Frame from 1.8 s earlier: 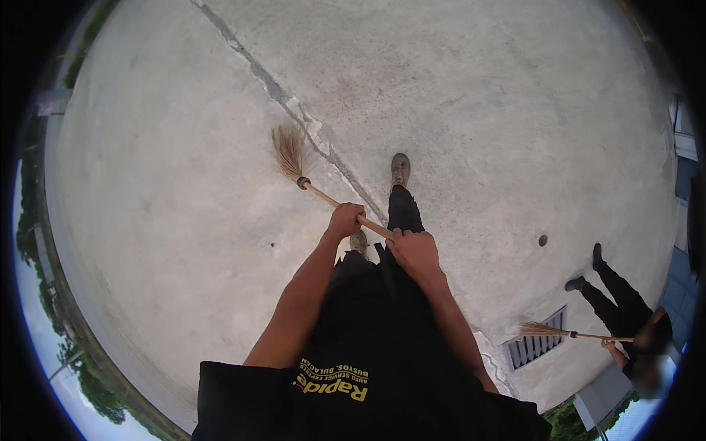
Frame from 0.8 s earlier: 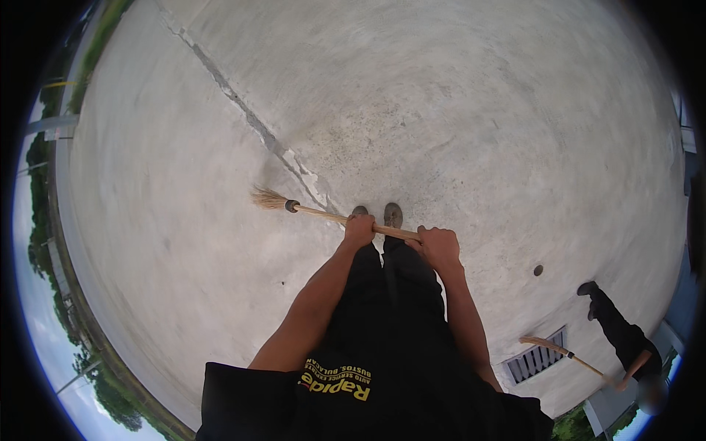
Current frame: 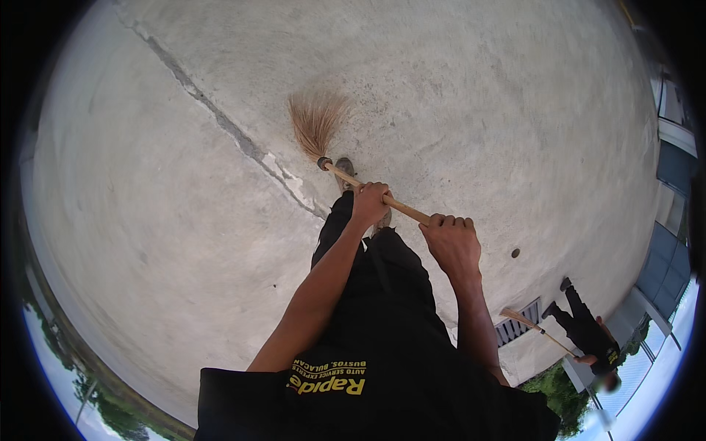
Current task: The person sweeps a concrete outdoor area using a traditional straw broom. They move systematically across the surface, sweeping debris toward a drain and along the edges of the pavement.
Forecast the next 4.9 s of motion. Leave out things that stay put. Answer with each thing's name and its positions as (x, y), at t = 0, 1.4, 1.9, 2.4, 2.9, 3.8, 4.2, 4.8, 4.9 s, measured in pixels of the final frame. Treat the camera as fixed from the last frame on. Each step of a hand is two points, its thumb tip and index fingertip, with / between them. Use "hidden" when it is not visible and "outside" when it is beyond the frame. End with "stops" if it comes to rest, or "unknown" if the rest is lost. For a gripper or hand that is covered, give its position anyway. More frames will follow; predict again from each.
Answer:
straw broom with wooden handle: (344, 176) (413, 22) (463, 23) outside outside outside (360, 27) (277, 6) outside
left hand: (386, 200)/(387, 197) (459, 71)/(458, 65) (483, 68)/(481, 65) (455, 16)/outside (530, 22)/(528, 29) outside/(501, 12) (397, 61)/(405, 68) (367, 9)/(385, 13) outside/(408, 6)
right hand: (425, 225)/(445, 227) (553, 77)/(560, 81) (551, 68)/(557, 70) (543, 35)/(540, 29) (524, 7)/(517, 15) outside (376, 63)/(380, 67) (325, 25)/(327, 30) outside/(359, 1)

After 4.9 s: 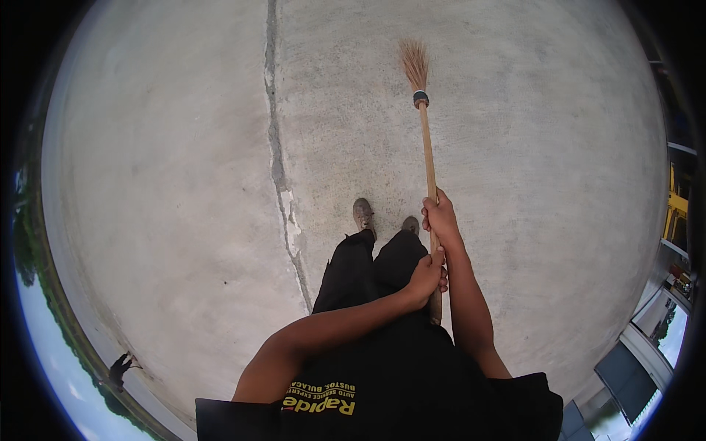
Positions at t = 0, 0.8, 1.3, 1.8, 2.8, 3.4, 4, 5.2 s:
straw broom with wooden handle: (427, 143) (304, 179) (353, 189) (311, 158) (313, 150) (539, 122) (389, 84) (374, 23)
left hand: (441, 246)/(442, 264) (371, 238)/(385, 247) (359, 263)/(364, 270) (372, 235)/(382, 249) (383, 199)/(401, 202) (514, 158)/(512, 170) (440, 155)/(451, 164) (434, 91)/(449, 104)
right hand: (425, 200)/(424, 199) (334, 220)/(331, 220) (352, 230)/(357, 225) (338, 207)/(334, 198) (347, 186)/(337, 182) (512, 144)/(513, 142) (411, 134)/(404, 125) (403, 72)/(401, 63)

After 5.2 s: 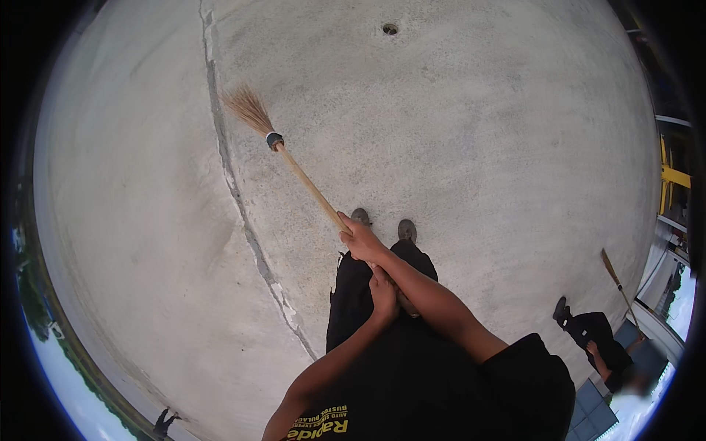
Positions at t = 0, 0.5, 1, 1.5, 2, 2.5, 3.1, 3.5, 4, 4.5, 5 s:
straw broom with wooden handle: (302, 176) (485, 175) (295, 260) (545, 227) (340, 224) (514, 160) (272, 183) (322, 109) (216, 244) (372, 62) (322, 92)
left hand: (376, 263)/(393, 270) (443, 236)/(442, 249) (367, 299)/(379, 295) (500, 276)/(491, 288) (393, 282)/(408, 282) (482, 235)/(478, 253) (324, 240)/(345, 240) (325, 218)/(340, 232) (263, 265)/(278, 252) (367, 168)/(377, 192) (317, 158)/(330, 167)
right hand: (344, 235)/(342, 214) (453, 205)/(456, 201) (333, 287)/(322, 268) (512, 246)/(519, 241) (362, 264)/(356, 245) (486, 200)/(493, 189) (303, 220)/(302, 204) (327, 174)/(340, 154) (250, 258)/(250, 254) (368, 129)/(381, 114) (317, 152)/(332, 138)

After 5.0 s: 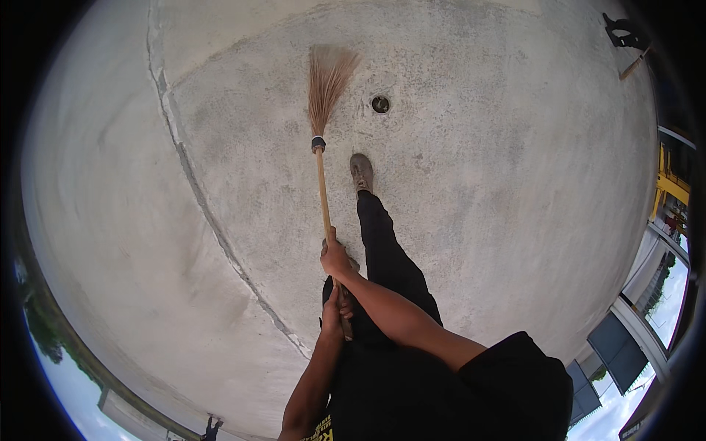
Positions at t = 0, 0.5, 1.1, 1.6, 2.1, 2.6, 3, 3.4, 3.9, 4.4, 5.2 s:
straw broom with wooden handle: (322, 181) (345, 83) (354, 116) (347, 35) (343, 59) (174, 84) outside (277, 23) outside outside outside
left hand: (335, 279)/(349, 286) (416, 213)/(432, 227) (358, 215)/(368, 228) (402, 163)/(419, 179) (316, 144)/(316, 153) (247, 112)/(266, 106) (383, 58)/(370, 71) (288, 69)/(295, 75) outside (363, 17)/(365, 20) outside
right hand: (326, 244)/(338, 223) (381, 170)/(384, 146) (343, 188)/(356, 173) (372, 119)/(377, 99) (324, 117)/(342, 106) (214, 109)/(218, 105) (396, 38)/(396, 44) (277, 74)/(286, 79) outside (334, 34)/(346, 38) outside

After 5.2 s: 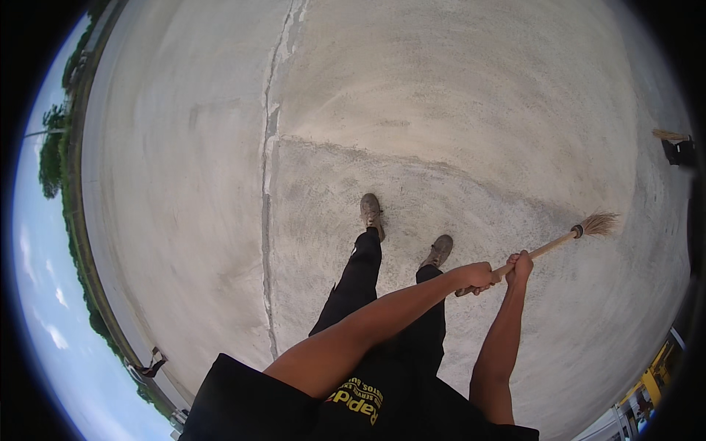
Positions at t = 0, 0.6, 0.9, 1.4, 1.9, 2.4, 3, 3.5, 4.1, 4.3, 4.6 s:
straw broom with wooden handle: (553, 244) (258, 195) (358, 121) (439, 156) (384, 86) (590, 190) (420, 58) (527, 79) (312, 42) (395, 21) (327, 108)
left hand: (498, 282)/(486, 288) (308, 242)/(322, 241) (371, 255)/(372, 271) (396, 229)/(394, 242) (440, 189)/(455, 203) (547, 213)/(538, 224) (477, 152)/(494, 165) (493, 117)/(491, 134) (355, 83)/(375, 88) (372, 91)/(383, 106) (334, 165)/(348, 172)
right hand: (518, 249)/(517, 254) (286, 227)/(293, 228) (364, 199)/(367, 206) (413, 199)/(414, 205) (400, 151)/(405, 158) (553, 201)/(551, 204) (434, 122)/(436, 128) (500, 111)/(499, 115) (336, 82)/(346, 90) (388, 72)/(390, 79) (337, 162)/(346, 162)

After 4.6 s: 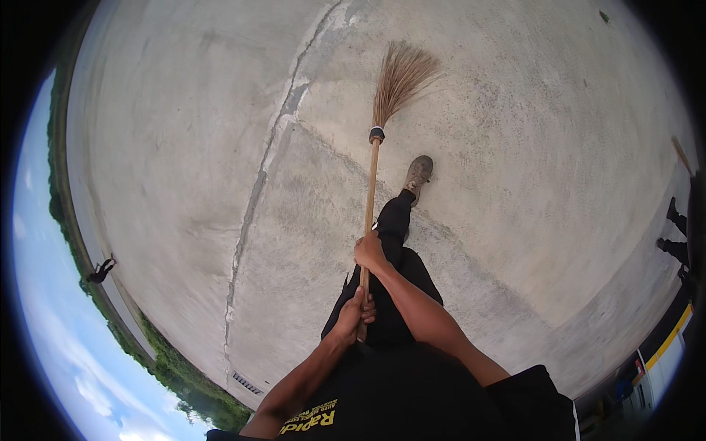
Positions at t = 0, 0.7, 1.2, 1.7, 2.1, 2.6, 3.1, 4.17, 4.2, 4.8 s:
straw broom with wooden handle: (372, 180) (508, 215) (287, 196) (595, 250) (570, 221) (602, 147) (608, 230) (597, 139) (586, 122) (639, 100)
left hand: (362, 286)/(373, 299) (439, 309)/(428, 319) (354, 264)/(361, 278) (511, 317)/(496, 322) (531, 267)/(523, 276) (580, 260)/(577, 275) (587, 267)/(581, 276) (596, 196)/(595, 209) (588, 182)/(588, 197) (642, 171)/(640, 187)
right hand: (359, 239)/(367, 240) (455, 249)/(451, 256) (314, 235)/(323, 240) (537, 266)/(529, 272) (529, 233)/(524, 236) (576, 207)/(567, 215) (582, 240)/(578, 244) (576, 165)/(572, 171) (563, 150)/(559, 158) (630, 137)/(629, 146)

